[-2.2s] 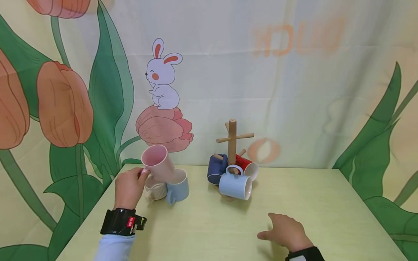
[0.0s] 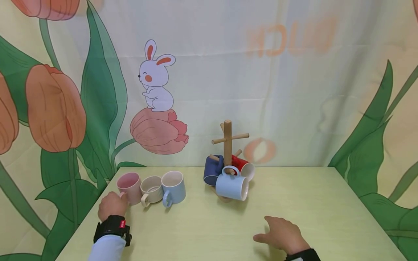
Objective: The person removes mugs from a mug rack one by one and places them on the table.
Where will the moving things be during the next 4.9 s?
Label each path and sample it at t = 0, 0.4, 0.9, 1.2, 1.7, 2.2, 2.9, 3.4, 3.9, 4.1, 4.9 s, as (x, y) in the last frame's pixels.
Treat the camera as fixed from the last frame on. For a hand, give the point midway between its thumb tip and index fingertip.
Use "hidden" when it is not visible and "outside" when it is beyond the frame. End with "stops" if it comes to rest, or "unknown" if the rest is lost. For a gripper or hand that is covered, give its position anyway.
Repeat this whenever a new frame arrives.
left hand: (126, 190) (127, 180) (144, 172) (159, 170) (181, 170) (193, 171) (204, 164) (208, 157) stops

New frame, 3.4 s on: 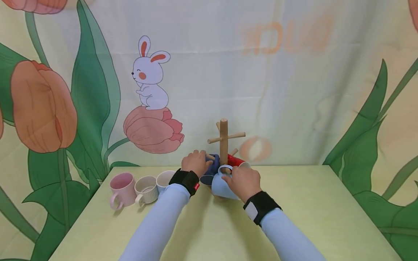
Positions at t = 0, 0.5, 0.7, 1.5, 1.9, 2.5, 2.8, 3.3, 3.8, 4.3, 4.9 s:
light blue mug: (223, 186) (223, 186) (223, 186) (228, 183) (229, 183) (232, 182) (232, 181) (233, 180) (237, 179) stops
left hand: (204, 156) (206, 155) (206, 155) (207, 158) (206, 160) (206, 162) (206, 162) (207, 164) (207, 164) (203, 167) (198, 179)
right hand: (223, 175) (222, 170) (221, 169) (228, 171) (230, 169) (232, 166) (233, 166) (233, 165) (233, 165) (237, 167) (244, 174)

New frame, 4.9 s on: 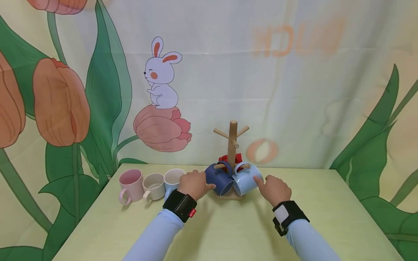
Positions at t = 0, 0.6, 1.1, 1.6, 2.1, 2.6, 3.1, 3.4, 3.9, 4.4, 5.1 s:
light blue mug: (247, 180) (247, 180) (247, 179) (247, 179) (247, 179) (249, 181) (255, 184) (258, 189) (256, 197) (251, 200) (251, 202)
left hand: (204, 178) (205, 200) (204, 201) (202, 201) (202, 202) (203, 204) (204, 206) (204, 209) (204, 211) (206, 210) (209, 210)
right hand: (251, 176) (242, 188) (241, 179) (240, 175) (240, 174) (243, 174) (248, 179) (252, 181) (251, 188) (244, 191) (243, 193)

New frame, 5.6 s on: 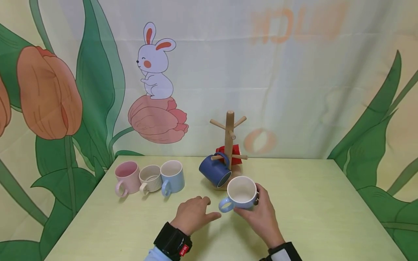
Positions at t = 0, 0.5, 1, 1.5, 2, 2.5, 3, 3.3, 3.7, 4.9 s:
light blue mug: (241, 195) (236, 196) (234, 198) (233, 199) (233, 200) (233, 199) (234, 198) (234, 198) (231, 199) (202, 194)
left hand: (209, 202) (213, 203) (217, 202) (220, 204) (221, 205) (219, 204) (219, 202) (219, 202) (215, 201) (190, 194)
right hand: (237, 188) (232, 190) (231, 192) (228, 192) (229, 193) (230, 192) (230, 192) (230, 192) (232, 190) (244, 211)

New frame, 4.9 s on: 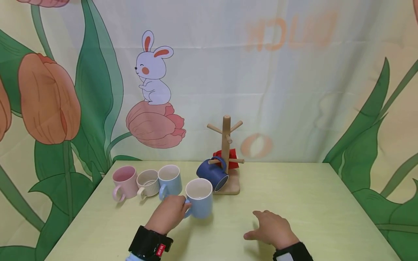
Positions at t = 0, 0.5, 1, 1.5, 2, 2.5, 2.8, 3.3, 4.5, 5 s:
light blue mug: (199, 199) (179, 201) (159, 206) (134, 208) (117, 209) (114, 211) stops
left hand: (187, 199) (170, 200) (152, 204) (130, 208) (115, 211) (112, 214) (112, 214) (110, 213) (166, 196) (183, 185)
right hand: (241, 216) (241, 215) (241, 215) (240, 214) (239, 214) (239, 215) (239, 215) (239, 215) (242, 209) (244, 202)

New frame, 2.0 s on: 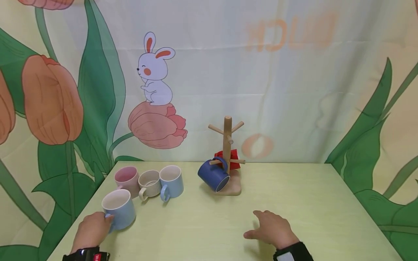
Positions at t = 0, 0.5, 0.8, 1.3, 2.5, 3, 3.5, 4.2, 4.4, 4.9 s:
left hand: (117, 211) (114, 214) (114, 214) (112, 213) (168, 196) (184, 185) (196, 172) (209, 162) stops
right hand: (241, 215) (240, 215) (241, 215) (241, 216) (244, 210) (245, 203) (243, 190) (236, 165) (233, 163) (233, 162)

